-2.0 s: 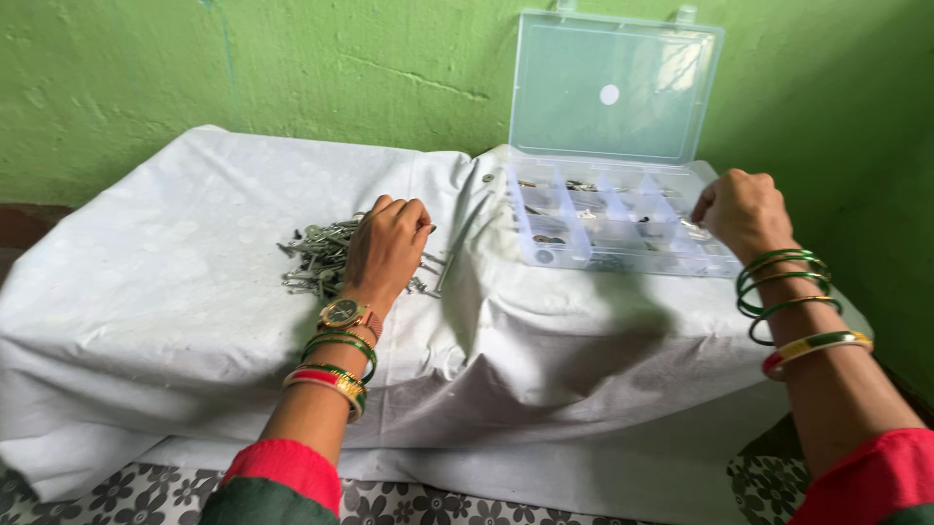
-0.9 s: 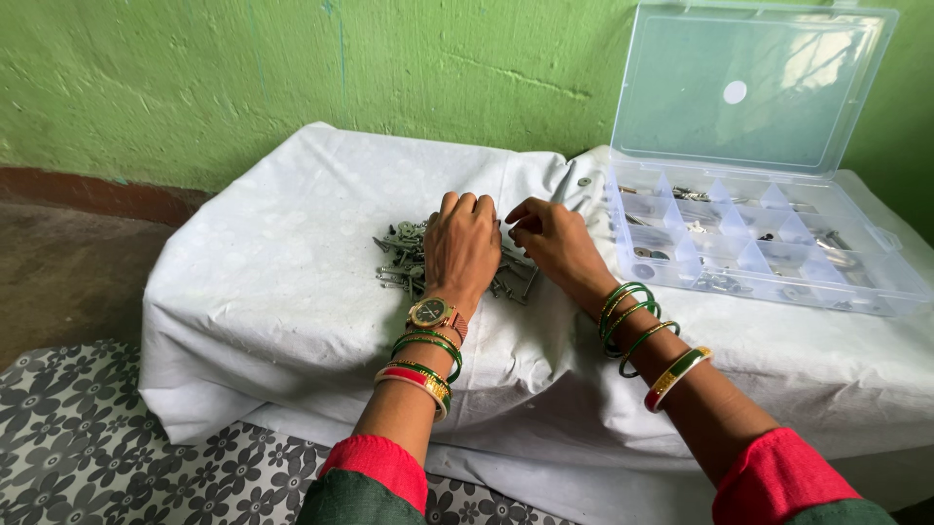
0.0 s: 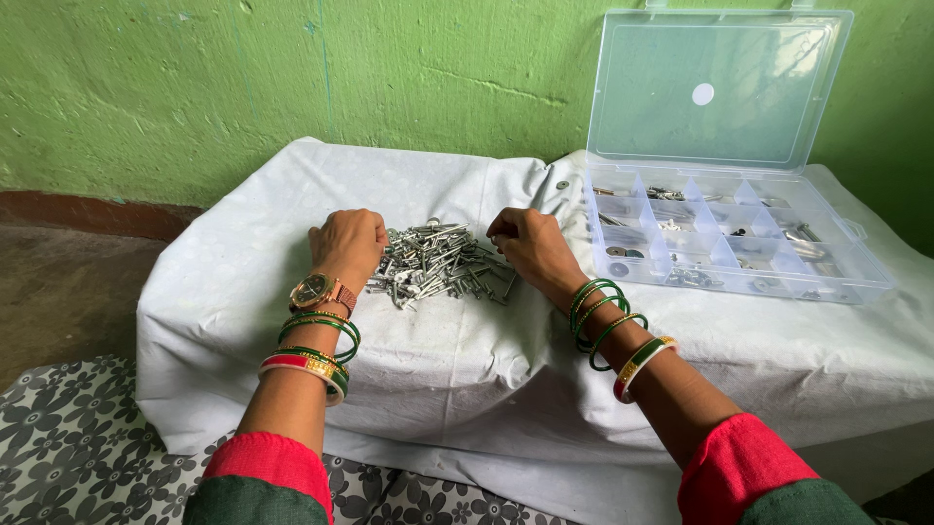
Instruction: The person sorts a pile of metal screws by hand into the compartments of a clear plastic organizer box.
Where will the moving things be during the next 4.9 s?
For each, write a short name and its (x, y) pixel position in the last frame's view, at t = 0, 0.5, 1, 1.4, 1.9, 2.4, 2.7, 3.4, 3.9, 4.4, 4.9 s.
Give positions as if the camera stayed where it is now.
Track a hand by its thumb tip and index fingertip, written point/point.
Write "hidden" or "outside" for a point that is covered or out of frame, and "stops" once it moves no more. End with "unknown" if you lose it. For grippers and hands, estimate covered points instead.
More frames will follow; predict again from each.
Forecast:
small metal screw: hidden (472, 197) (489, 210) (486, 215) (489, 211) (485, 219) (494, 221) (657, 168) hidden hidden hidden
left hand: (378, 245)/(380, 250) (458, 202)/(471, 182) (479, 212)/(479, 208) (473, 221)/(479, 212) (489, 212)/(478, 214) (481, 225)/(478, 219) (492, 226)/(479, 222) (497, 224)/(480, 228) (480, 229)/(476, 222) (446, 208)/(435, 198) (365, 242)/(375, 235)
right hand: (499, 238)/(494, 234) (501, 238)/(494, 232) (500, 235)/(497, 232) (501, 237)/(494, 231) (498, 235)/(495, 228) (491, 216)/(491, 223) (498, 209)/(499, 215) (653, 173)/(654, 162) (504, 235)/(493, 217) (500, 235)/(497, 227) (504, 236)/(498, 230)

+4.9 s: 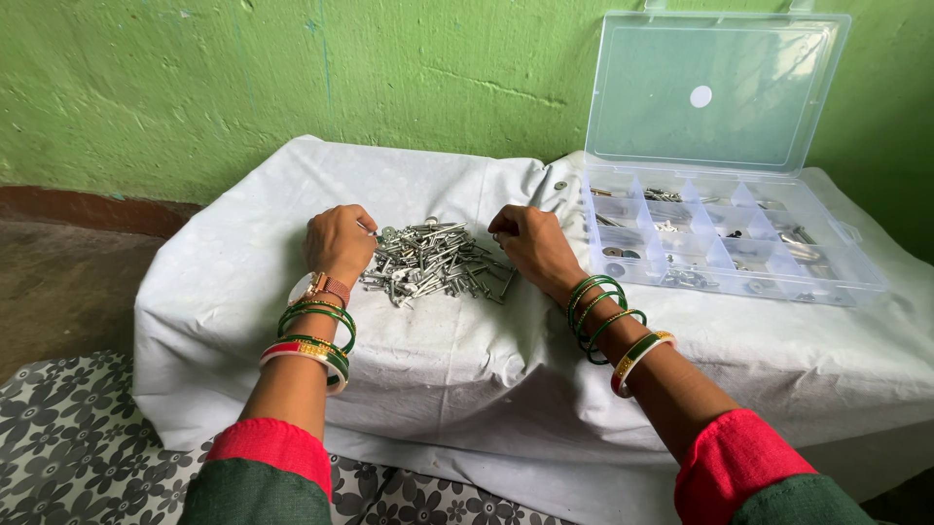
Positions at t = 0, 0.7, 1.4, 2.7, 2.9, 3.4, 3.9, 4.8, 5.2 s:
small metal screw: (371, 232) (471, 205) (493, 216) (728, 219) hidden hidden hidden hidden hidden
left hand: (363, 238)/(373, 231) (465, 207)/(460, 209) (492, 214)/(480, 216) (490, 218)/(477, 220) (484, 217)/(472, 218) (479, 221)/(467, 219) (461, 221)/(464, 214) (468, 220)/(464, 217) (472, 221)/(463, 216)
right hand: (502, 234)/(496, 228) (496, 227)/(496, 213) (502, 217)/(493, 217) (738, 209)/(739, 203) (635, 189)/(639, 182) (497, 239)/(493, 228) (501, 245)/(492, 237) (507, 211)/(503, 216) (503, 215)/(506, 220)

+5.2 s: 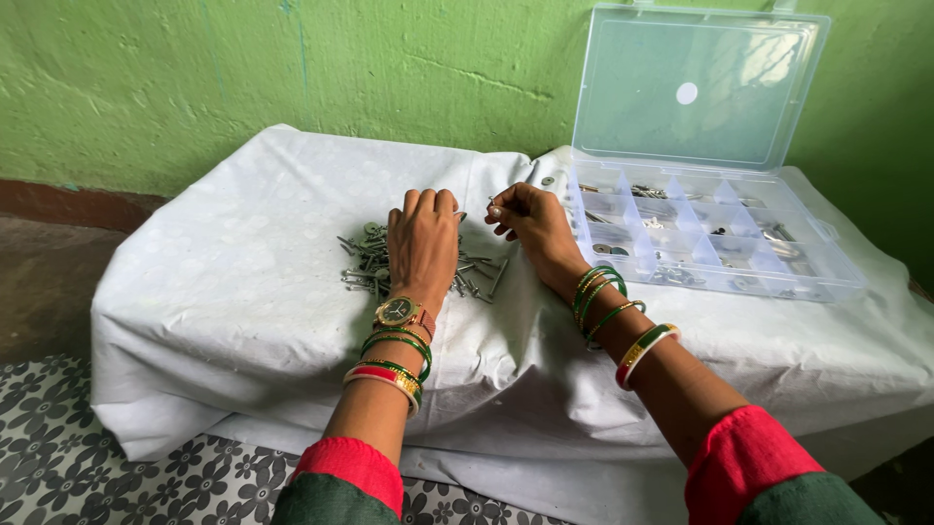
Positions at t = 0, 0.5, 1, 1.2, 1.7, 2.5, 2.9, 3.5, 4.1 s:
thin metal screw: (493, 204) (496, 196) (726, 162) hidden hidden hidden hidden hidden hidden
left hand: (460, 216)/(451, 210) (468, 215)/(453, 209) (470, 220)/(453, 214) (472, 220)/(455, 215) (452, 217)/(451, 216) (448, 220)/(453, 214) (457, 217)/(462, 207) (464, 215)/(476, 198) (472, 212)/(466, 208)
right hand: (492, 209)/(494, 214) (495, 197)/(496, 203) (728, 170)/(731, 159) (739, 156)/(745, 149) (482, 221)/(474, 208) (489, 247)/(481, 243) (484, 209)/(477, 209) (485, 216)/(485, 214) (482, 218)/(479, 219)

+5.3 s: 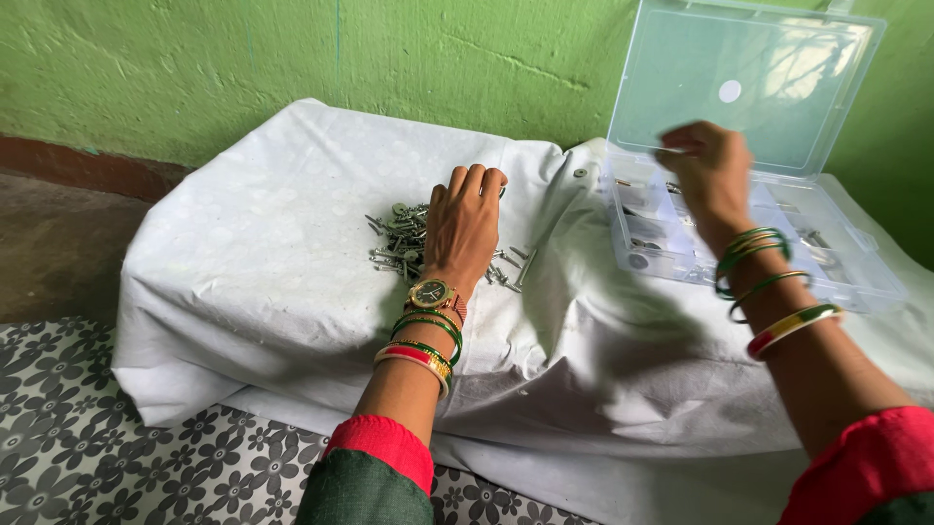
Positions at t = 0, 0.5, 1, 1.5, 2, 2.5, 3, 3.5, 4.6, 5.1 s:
left hand: (493, 193)/(499, 185) (489, 196)/(495, 187) (485, 201)/(495, 189) (500, 201)/(499, 195) (513, 212)/(509, 213) (510, 199)/(506, 196) (511, 198)/(514, 191) (513, 199)/(513, 191) (502, 199)/(499, 194) (496, 198)/(496, 195)
right hand: (659, 156)/(666, 141) (530, 259)/(529, 248) (515, 238)/(515, 225) (529, 216)/(527, 210) (529, 203)/(531, 191) (534, 193)/(530, 197) (524, 208)/(526, 207) (537, 204)/(523, 205) (611, 149)/(601, 136) (527, 265)/(522, 259)

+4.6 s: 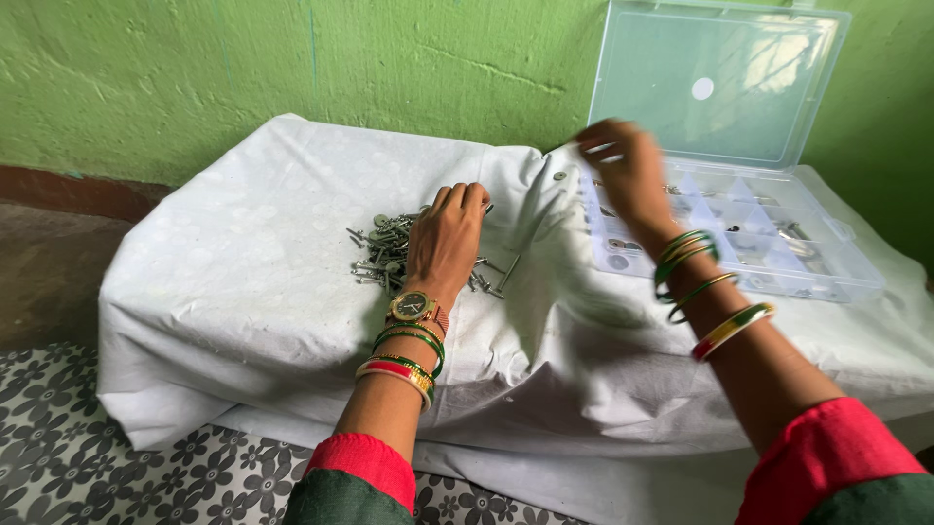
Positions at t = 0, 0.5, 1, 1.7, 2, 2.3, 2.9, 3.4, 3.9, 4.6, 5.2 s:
long metal screw: (508, 273) (507, 273) (506, 201) (489, 201) (491, 205) (491, 202) (492, 206) (506, 203) (494, 206) (502, 193) (501, 201)
right hand: (589, 153)/(579, 141) (512, 271)/(507, 265) (512, 202)/(501, 205) (501, 209)/(490, 209) (495, 220)/(491, 217) (497, 223)/(494, 224) (512, 219)/(496, 214) (507, 206)/(516, 194) (506, 214)/(507, 209) (508, 211)/(496, 207) (494, 207)/(504, 203)

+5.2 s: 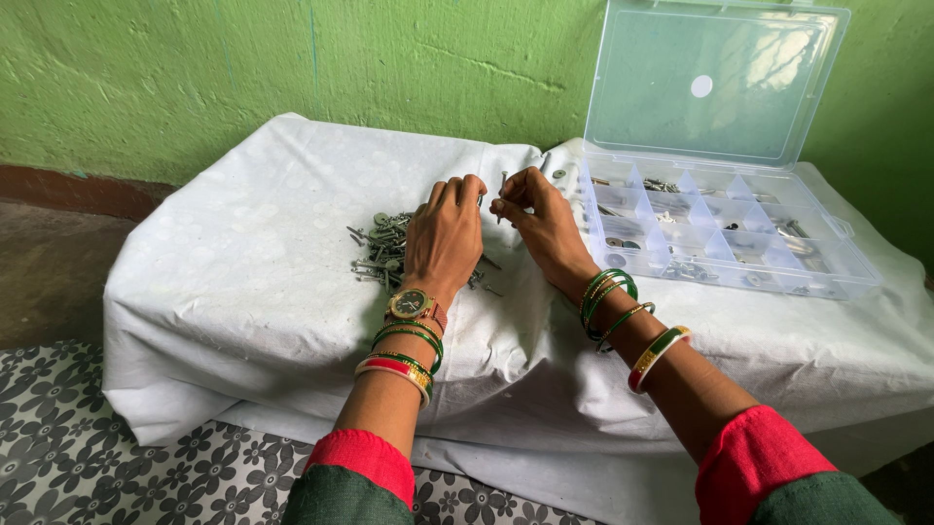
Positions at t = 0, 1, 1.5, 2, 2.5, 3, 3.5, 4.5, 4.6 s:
long metal screw: (502, 197) (495, 198) (497, 194) (499, 190) (503, 179) (547, 143) (656, 151) (647, 175) (657, 164)
right hand: (496, 203)/(505, 199) (490, 213)/(502, 210) (502, 213)/(498, 208) (508, 208)/(498, 201) (501, 191)/(504, 190) (554, 153)/(553, 143) (659, 159)/(661, 148) (664, 172)/(654, 174) (667, 166)/(661, 165)

